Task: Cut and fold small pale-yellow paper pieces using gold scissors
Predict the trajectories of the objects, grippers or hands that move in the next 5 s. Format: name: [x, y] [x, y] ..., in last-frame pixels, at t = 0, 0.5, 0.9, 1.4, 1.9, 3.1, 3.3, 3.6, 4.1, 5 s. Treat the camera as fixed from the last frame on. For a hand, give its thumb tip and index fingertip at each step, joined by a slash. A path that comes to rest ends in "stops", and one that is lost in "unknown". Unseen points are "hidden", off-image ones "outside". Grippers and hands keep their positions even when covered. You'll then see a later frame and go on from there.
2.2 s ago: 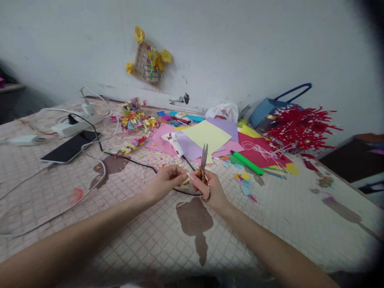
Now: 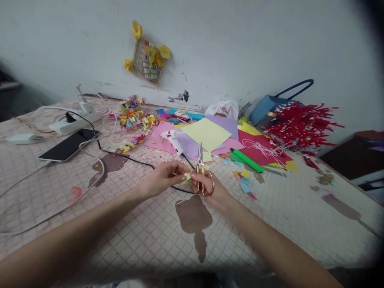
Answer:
folded pale-yellow paper piece: [187, 177] [188, 178] [188, 180] [185, 180] [182, 184] [181, 187] [182, 185] [181, 185] [180, 189] [185, 191]
left hand: [189, 178]/[190, 174] [190, 181]/[189, 179] [191, 184]/[190, 180] [190, 178]/[187, 175] [190, 179]/[187, 176] stops
right hand: [192, 176]/[194, 180] [191, 179]/[195, 184] [190, 184]/[195, 186] [193, 174]/[192, 180] [193, 176]/[192, 180] [191, 177]/[191, 180] [192, 174]/[192, 181] [191, 176]/[191, 181] [190, 177]/[191, 184] [186, 185]/[190, 189]

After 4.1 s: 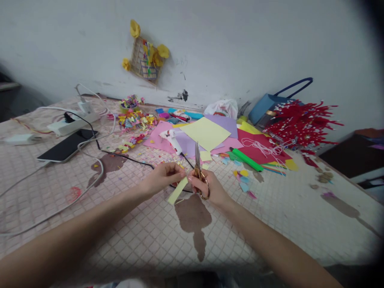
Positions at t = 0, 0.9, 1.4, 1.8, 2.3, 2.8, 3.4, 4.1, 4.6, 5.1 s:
gold scissors: [199, 170] [194, 173] [207, 163] [194, 174] [193, 175] [194, 177] [193, 181] [193, 181] [193, 180] [196, 171]
folded pale-yellow paper piece: [179, 189] [184, 190] [185, 170] [179, 150] [182, 154] [184, 155] [182, 158] [182, 159] [176, 163] [187, 172]
left hand: [188, 176]/[185, 177] [187, 176]/[185, 178] [181, 171]/[180, 170] [172, 158]/[171, 159] [177, 162]/[175, 163] [176, 163]/[175, 164] [177, 163]/[175, 165] [177, 163]/[175, 165] [177, 163]/[175, 165] [185, 175]/[187, 175]
right hand: [188, 177]/[190, 183] [185, 184]/[189, 188] [199, 168]/[198, 173] [191, 181]/[200, 186] [190, 181]/[198, 184] [189, 181]/[198, 185] [187, 181]/[194, 192] [186, 182]/[197, 192] [187, 181]/[193, 193] [191, 173]/[190, 182]

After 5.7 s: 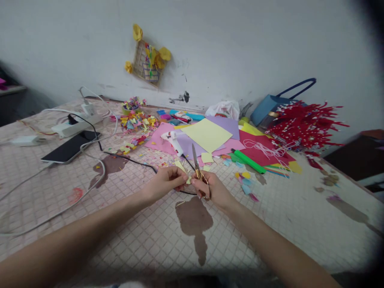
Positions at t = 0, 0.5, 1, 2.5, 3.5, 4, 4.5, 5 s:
gold scissors: [199, 172] [197, 174] [188, 185] [190, 182] [192, 183] [192, 183] [200, 170] [197, 171]
folded pale-yellow paper piece: [189, 180] [181, 166] [173, 160] [176, 161] [177, 163] [177, 163] [185, 174] [185, 177]
left hand: [189, 178]/[187, 182] [179, 168]/[179, 168] [171, 160]/[172, 161] [176, 162]/[174, 164] [181, 166]/[175, 168] [180, 167]/[175, 167] [185, 174]/[181, 175] [187, 179]/[182, 181]
right hand: [191, 180]/[193, 184] [199, 171]/[189, 188] [192, 178]/[183, 206] [193, 175]/[186, 199] [194, 178]/[192, 199] [193, 179]/[193, 201] [189, 178]/[190, 180] [187, 179]/[189, 182]

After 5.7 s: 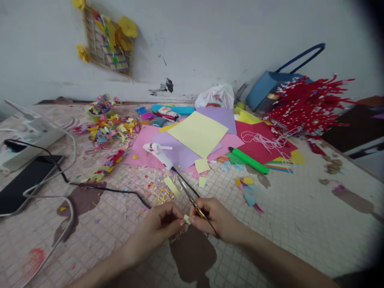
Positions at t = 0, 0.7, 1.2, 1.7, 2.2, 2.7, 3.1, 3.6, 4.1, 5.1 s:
gold scissors: [196, 206] [198, 199] [193, 197] [194, 178] [186, 194] [188, 198] [188, 199] [183, 211] [181, 213] [183, 217]
folded pale-yellow paper piece: [187, 218] [178, 218] [181, 211] [168, 204] [175, 209] [174, 208] [175, 210] [164, 200] [159, 196] [160, 197]
left hand: [187, 222]/[182, 226] [180, 216]/[176, 222] [178, 213]/[176, 217] [168, 203]/[166, 203] [173, 210]/[173, 208] [173, 208]/[171, 211] [175, 211]/[174, 211] [163, 203]/[162, 202] [159, 200]/[157, 199] [160, 201]/[157, 201]
right hand: [190, 225]/[195, 225] [188, 212]/[188, 219] [186, 212]/[188, 215] [190, 189]/[194, 192] [178, 207]/[182, 208] [178, 212]/[182, 213] [178, 211]/[182, 214] [182, 215]/[183, 228] [177, 223]/[183, 233] [176, 222]/[184, 232]

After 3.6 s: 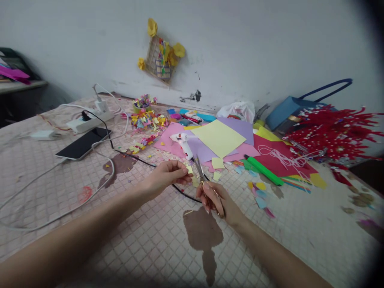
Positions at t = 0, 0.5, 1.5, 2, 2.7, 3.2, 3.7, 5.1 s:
gold scissors: [203, 182] [200, 185] [201, 189] [202, 188] [200, 178] [206, 175] [206, 175] [203, 189]
folded pale-yellow paper piece: [190, 170] [187, 165] [187, 165] [187, 165] [182, 177] [193, 183] [195, 183] [186, 166]
left hand: [190, 170]/[186, 173] [187, 167]/[184, 169] [188, 167]/[183, 169] [188, 167]/[183, 169] [184, 183]/[179, 187] [196, 186]/[192, 188] [198, 185]/[193, 189] [187, 166]/[182, 168]
right hand: [203, 183]/[199, 198] [197, 190]/[198, 204] [197, 189]/[200, 203] [196, 189]/[202, 204] [200, 184]/[202, 186] [198, 184]/[200, 186] [197, 185]/[199, 189] [197, 192]/[204, 204]

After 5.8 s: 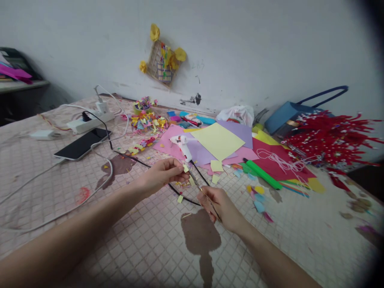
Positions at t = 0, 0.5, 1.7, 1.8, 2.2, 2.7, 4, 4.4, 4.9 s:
gold scissors: [202, 191] [205, 179] [205, 181] [205, 180] [210, 177] [205, 182] [200, 188] stops
folded pale-yellow paper piece: [185, 168] [192, 181] [194, 190] [194, 189] [195, 183] [194, 163] [189, 165] stops
left hand: [187, 168]/[181, 170] [193, 181]/[189, 184] [197, 190]/[191, 194] [196, 190]/[191, 195] [196, 184]/[192, 186] [195, 164]/[192, 167] [189, 167]/[188, 170] stops
right hand: [195, 195]/[205, 207] [195, 189]/[195, 190] [196, 189]/[198, 193] [196, 188]/[198, 192] [203, 180]/[203, 191] [203, 182]/[202, 199] [195, 188]/[201, 203] stops

